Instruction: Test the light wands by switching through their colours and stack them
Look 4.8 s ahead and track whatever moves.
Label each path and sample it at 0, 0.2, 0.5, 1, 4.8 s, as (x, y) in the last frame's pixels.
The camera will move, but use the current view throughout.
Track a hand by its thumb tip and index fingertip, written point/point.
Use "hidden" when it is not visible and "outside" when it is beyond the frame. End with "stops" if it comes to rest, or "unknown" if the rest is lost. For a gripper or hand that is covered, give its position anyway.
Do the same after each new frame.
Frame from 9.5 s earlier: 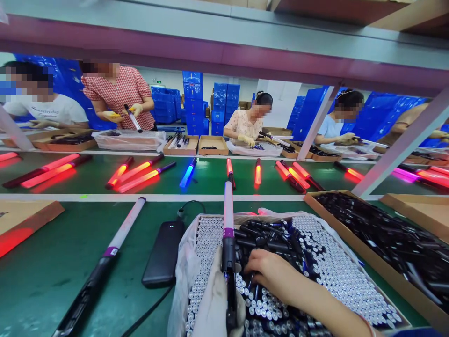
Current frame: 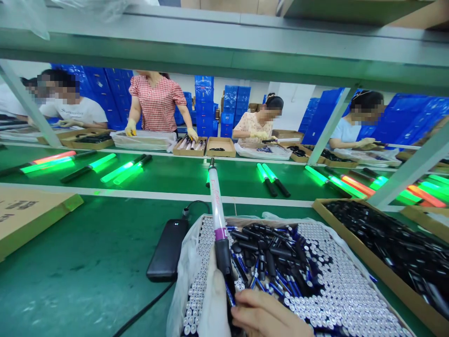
light wand with black handle and purple band: (221, 236) (222, 234) (223, 231) (230, 232) (236, 233)
small blue battery: hidden hidden (253, 283) (239, 288) hidden

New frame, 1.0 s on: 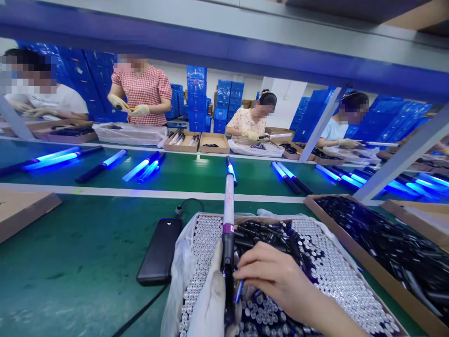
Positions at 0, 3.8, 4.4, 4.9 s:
left hand: (221, 270)/(222, 252) (230, 268)/(220, 249) (229, 267)/(222, 248) (229, 271)/(221, 247)
right hand: (246, 277)/(236, 280) (301, 261)/(288, 247) (310, 240)/(299, 232) (262, 266)/(252, 247)

